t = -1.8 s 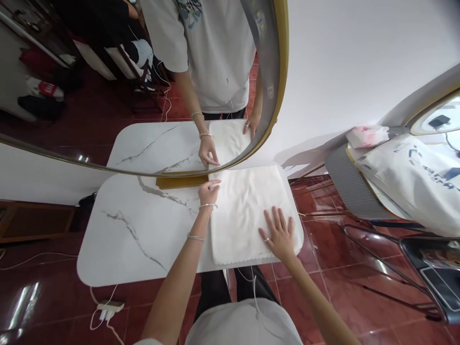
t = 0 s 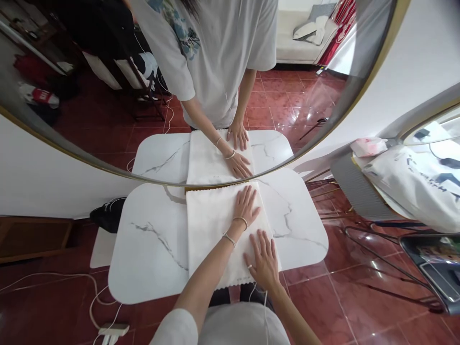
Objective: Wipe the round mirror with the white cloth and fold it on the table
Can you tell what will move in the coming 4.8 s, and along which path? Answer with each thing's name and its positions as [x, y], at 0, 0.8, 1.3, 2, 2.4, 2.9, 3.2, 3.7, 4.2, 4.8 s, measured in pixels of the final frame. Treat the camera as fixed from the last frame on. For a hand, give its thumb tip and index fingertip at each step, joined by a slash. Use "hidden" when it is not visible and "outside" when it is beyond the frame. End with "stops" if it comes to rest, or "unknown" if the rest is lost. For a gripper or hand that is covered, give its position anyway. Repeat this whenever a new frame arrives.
white cloth: [229, 235] [219, 233] [226, 233] [174, 243] [172, 243] [177, 220] [176, 228] [175, 214] [176, 260] [177, 241]
left hand: [259, 208]/[255, 190] [251, 213]/[251, 195] [252, 207]/[249, 189] [201, 214]/[200, 197] [166, 213]/[163, 200] [165, 196]/[171, 185] [178, 215]/[176, 200] [159, 204]/[156, 191] [161, 272]/[152, 252] [164, 243]/[157, 226]
right hand: [246, 251]/[251, 234] [230, 248]/[232, 231] [235, 247]/[239, 229] [183, 258]/[187, 238] [181, 216]/[182, 199] [174, 193]/[181, 181] [180, 208]/[182, 195] [174, 192]/[178, 188] [162, 293]/[161, 263] [168, 254]/[168, 233]

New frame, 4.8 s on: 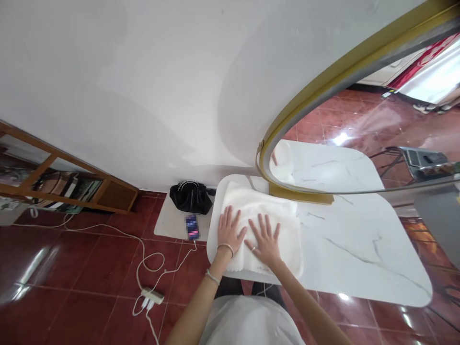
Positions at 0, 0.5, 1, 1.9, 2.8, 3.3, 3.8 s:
white cloth: [257, 230] [261, 237] [299, 246] [338, 247] outside [459, 103] [436, 97]
left hand: [243, 228]/[240, 211] [242, 233]/[240, 217] [281, 212]/[282, 208] [331, 219]/[351, 226] outside outside/[372, 44] [405, 49]/outside
right hand: [246, 239]/[249, 220] [248, 247]/[249, 228] [282, 254]/[288, 237] unknown

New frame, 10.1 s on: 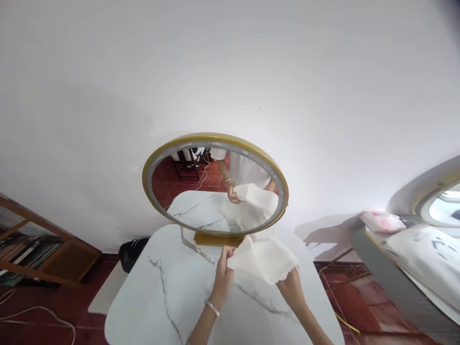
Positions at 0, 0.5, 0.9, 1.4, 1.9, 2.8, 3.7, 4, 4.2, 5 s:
white cloth: [262, 259] [249, 285] [252, 303] [252, 313] [251, 311] [253, 314] [311, 303] outside [295, 315] [273, 280]
right hand: [271, 268]/[272, 250] [291, 293]/[279, 281] [307, 303]/[298, 287] [304, 313]/[301, 311] [303, 307]/[305, 317] [309, 311]/[305, 307] [419, 318]/[416, 301] [417, 336]/[418, 314] [337, 257]/[338, 254] [270, 248]/[269, 235]

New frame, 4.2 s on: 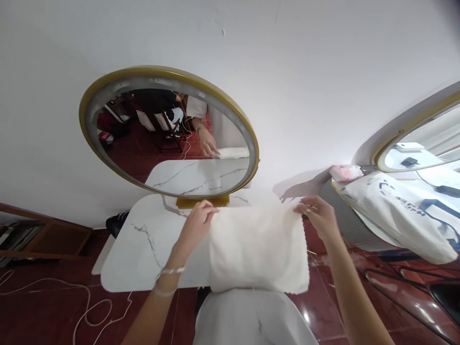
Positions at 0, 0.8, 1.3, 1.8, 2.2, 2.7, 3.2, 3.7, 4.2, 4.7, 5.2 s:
white cloth: [259, 248] [249, 229] [252, 229] [255, 217] [253, 237] [259, 212] [257, 248] [253, 230] [229, 249] [237, 249] [235, 243]
left hand: [213, 212]/[220, 213] [236, 202]/[231, 195] [239, 207]/[239, 198] [243, 195]/[244, 192] [247, 245]/[246, 228] [256, 215]/[252, 203] unknown
right hand: [298, 202]/[299, 200] [247, 205]/[247, 195] [249, 208]/[250, 198] [255, 192]/[257, 186] [263, 231]/[267, 216] [267, 202]/[270, 193] [266, 266]/[272, 245] [259, 245]/[262, 228] [231, 275]/[232, 250] [240, 270]/[240, 247] [236, 267]/[237, 244]

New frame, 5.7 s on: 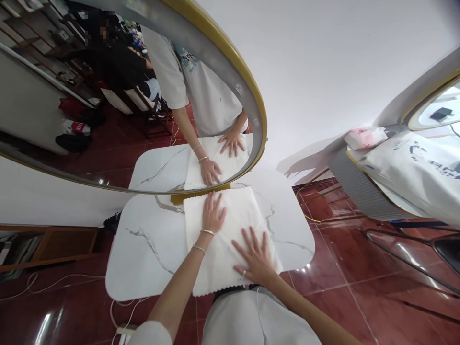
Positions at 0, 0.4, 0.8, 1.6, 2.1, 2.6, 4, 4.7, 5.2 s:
white cloth: [229, 240] [197, 240] [217, 237] [211, 238] [162, 247] [159, 249] [166, 238] [163, 226] [160, 242]
left hand: [224, 207]/[221, 194] [197, 209]/[202, 198] [238, 209]/[236, 193] [232, 213]/[232, 199] [186, 218]/[189, 207] [182, 219]/[183, 204] [166, 222]/[165, 208] [154, 211]/[153, 200] [153, 238]/[148, 222]
right hand: [234, 266]/[232, 241] [201, 270]/[201, 243] [221, 278]/[220, 247] [211, 277]/[209, 252] [161, 287]/[159, 260] [162, 287]/[159, 263] [177, 218]/[174, 203] [159, 206]/[165, 193] [159, 229]/[163, 213]

